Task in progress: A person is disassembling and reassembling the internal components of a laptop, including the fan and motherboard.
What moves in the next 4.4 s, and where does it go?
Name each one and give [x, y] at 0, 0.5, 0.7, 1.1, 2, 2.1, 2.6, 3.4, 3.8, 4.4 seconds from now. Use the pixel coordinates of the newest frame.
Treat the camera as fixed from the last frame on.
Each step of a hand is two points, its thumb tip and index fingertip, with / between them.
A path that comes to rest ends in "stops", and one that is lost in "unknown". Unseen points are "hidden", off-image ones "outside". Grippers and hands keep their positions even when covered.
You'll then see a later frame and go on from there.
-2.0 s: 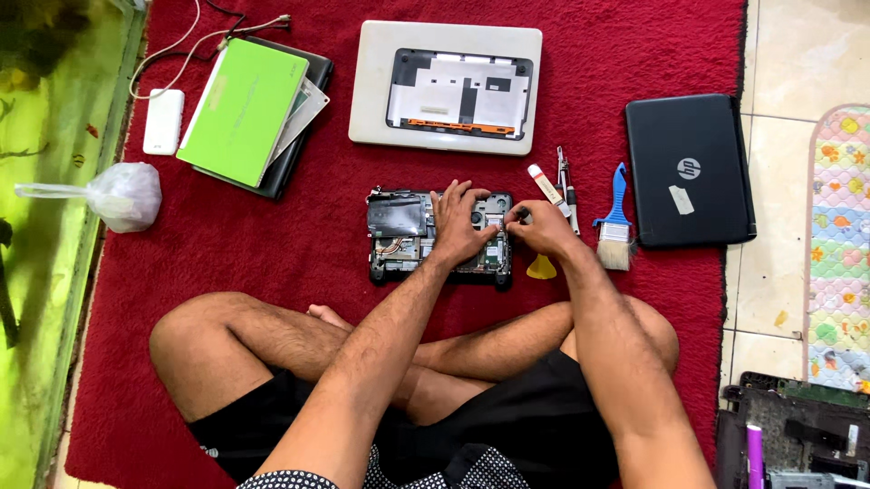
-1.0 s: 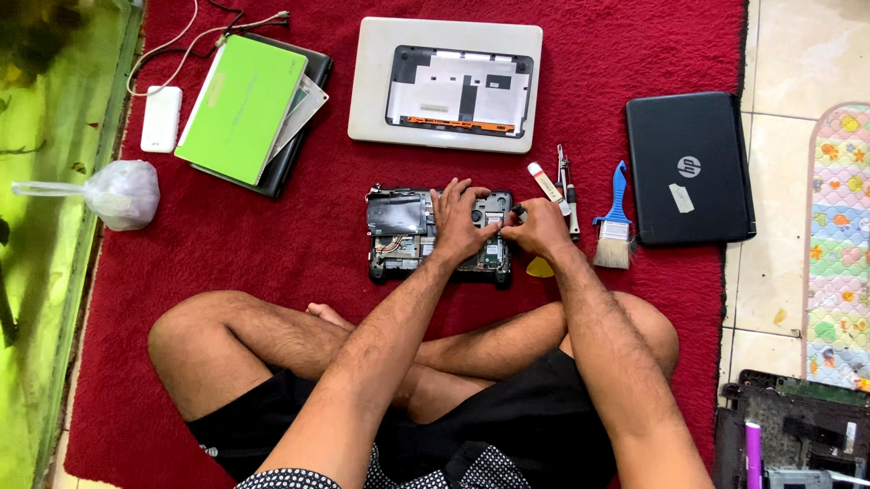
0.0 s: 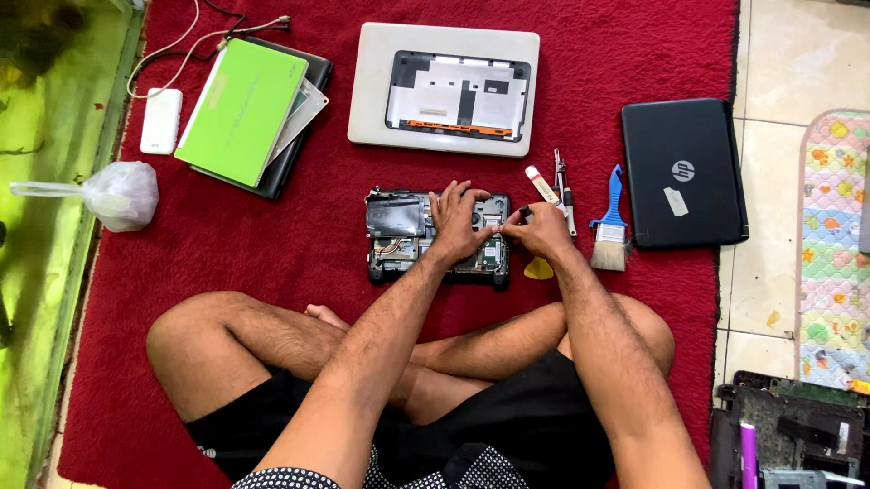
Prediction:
small black screwdriver: [525, 213] [534, 213] [527, 212] [524, 211] [521, 212] [518, 212] [516, 220] [504, 222] stops
left hand: [499, 229]/[488, 195] [492, 230]/[491, 199] [499, 223]/[499, 210] [497, 234]/[495, 225] [495, 234]/[492, 227] [494, 233]/[491, 226] [486, 238]/[487, 229] [485, 228]/[484, 202] stops

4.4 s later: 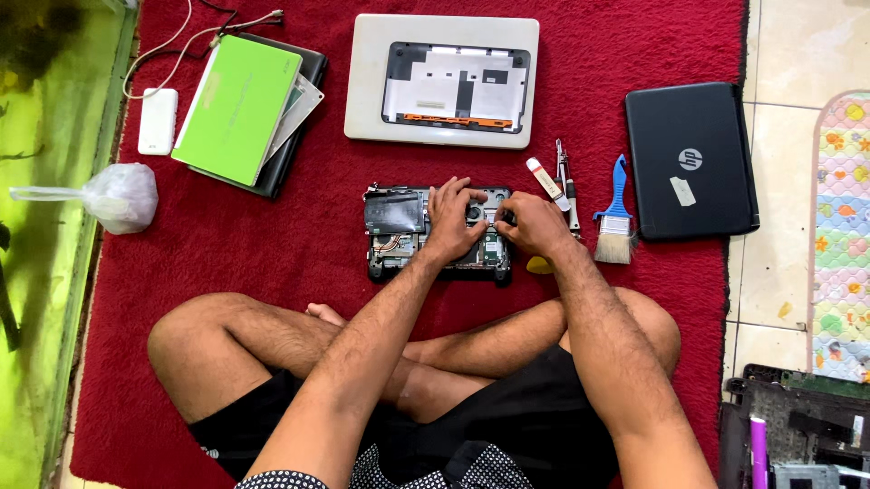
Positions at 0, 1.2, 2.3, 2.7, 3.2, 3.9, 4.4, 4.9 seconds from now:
small black screwdriver: [507, 216] [508, 213] [509, 214] [509, 213] [526, 204] [523, 209] stops

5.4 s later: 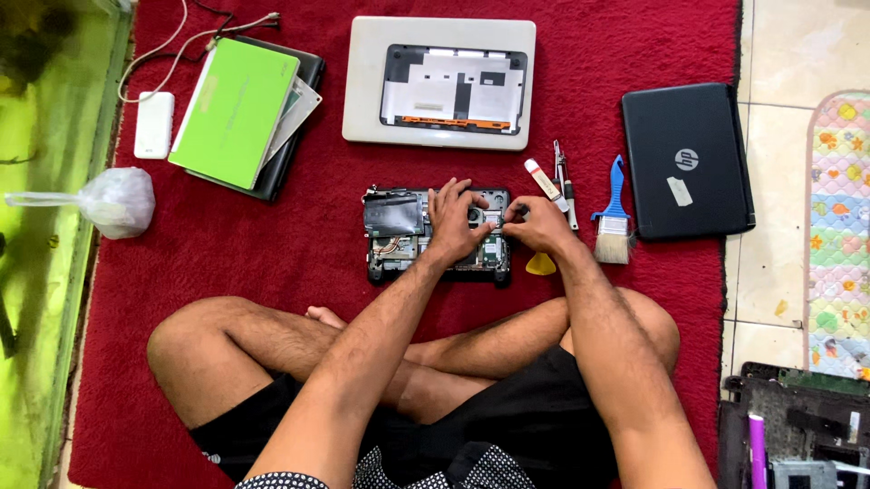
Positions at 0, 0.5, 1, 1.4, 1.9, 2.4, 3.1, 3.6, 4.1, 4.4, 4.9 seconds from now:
flat black laptop battery: [391, 216] [391, 216] [399, 216] [442, 244] [445, 245] [445, 245] [447, 250] [440, 247] [440, 247] [440, 247] [435, 256]
small black screwdriver: [521, 212] [488, 218] [437, 209] [486, 234] [488, 235] [491, 231] [491, 231] [484, 231] [478, 231] [473, 231] [471, 251]
left hand: [495, 226]/[484, 206] [364, 224]/[359, 200] [376, 221]/[372, 202] [418, 236]/[420, 222] [420, 247]/[419, 228] [418, 244]/[419, 229] [423, 253]/[424, 238] [422, 250]/[421, 217] [420, 240]/[423, 214] [416, 235]/[425, 215] [429, 256]/[434, 246]
right hand: [501, 228]/[506, 218] [476, 222]/[473, 212] [417, 229]/[427, 203] [473, 249]/[467, 217] [475, 247]/[466, 221] [478, 243]/[470, 223] [477, 245]/[482, 225] [464, 245]/[461, 222] [461, 237]/[464, 222] [464, 236]/[461, 228] [449, 265]/[448, 248]

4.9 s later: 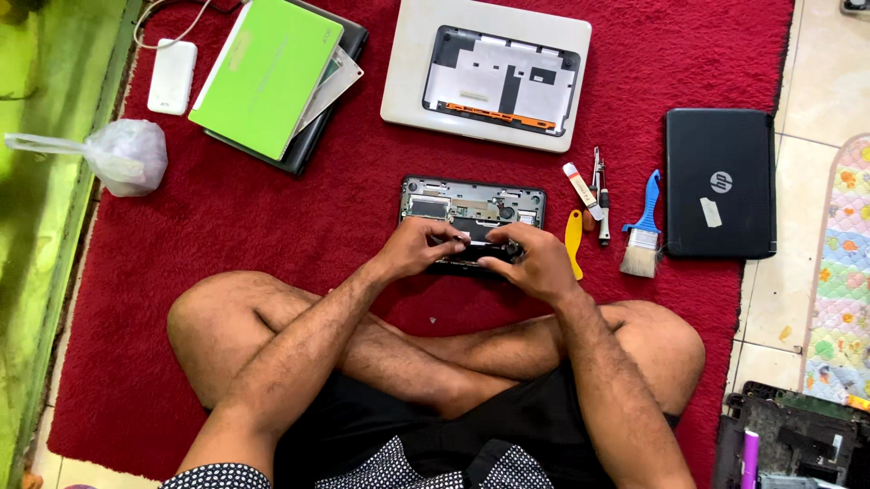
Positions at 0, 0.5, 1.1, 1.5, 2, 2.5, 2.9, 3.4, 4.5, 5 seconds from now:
small black screwdriver: [511, 249] [499, 252] [489, 246] [490, 237] [519, 238] [506, 247] [514, 235] [508, 244] [501, 223] [498, 228]
left hand: [463, 249]/[468, 239] [454, 244]/[452, 230] [450, 240]/[447, 229] [451, 241]/[446, 228] [461, 246]/[466, 236] [462, 238]/[463, 236] [465, 241]/[467, 226] [467, 240]/[467, 233] [464, 221]/[463, 215] [469, 226]/[463, 223]
right hand: [487, 261]/[488, 244] [474, 252]/[480, 245] [478, 247]/[479, 243] [478, 237]/[481, 233] [493, 236]/[495, 228] [490, 249]/[488, 240] [490, 248]/[498, 229] [491, 243]/[487, 235] [492, 229]/[490, 225] [490, 235]/[490, 229]

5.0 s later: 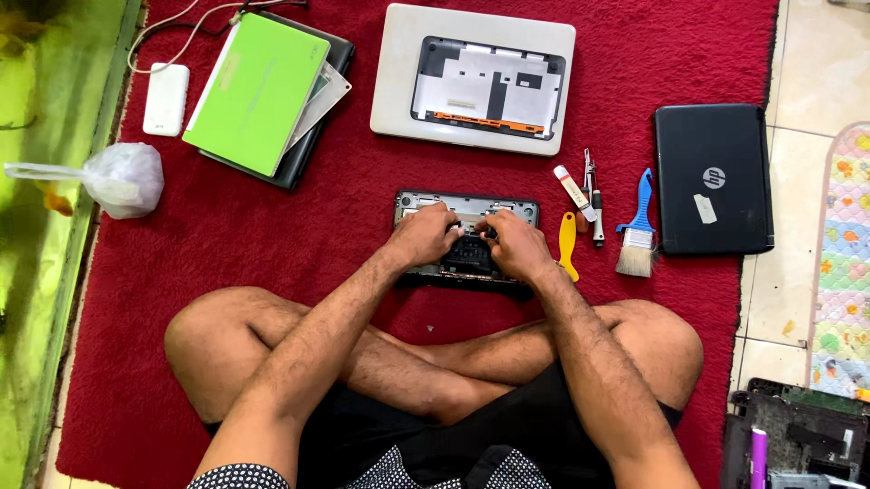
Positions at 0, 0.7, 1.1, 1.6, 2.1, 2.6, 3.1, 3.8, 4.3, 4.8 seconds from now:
small black screwdriver: [489, 232] [490, 230] [498, 228] [504, 230] [503, 229] [477, 224] [473, 225] [474, 222] [470, 224] [479, 223]
left hand: [460, 232]/[455, 229] [445, 235]/[448, 217] [445, 229]/[451, 217] [449, 217]/[456, 211] [451, 228]/[452, 222] stops
right hand: [482, 239]/[481, 233] [482, 238]/[482, 233] [487, 237]/[488, 231] [493, 240]/[493, 233] [493, 239]/[493, 232] [464, 227]/[465, 222] [459, 229]/[461, 226] [462, 227]/[461, 224] [465, 231]/[464, 225] [467, 223]/[469, 220]

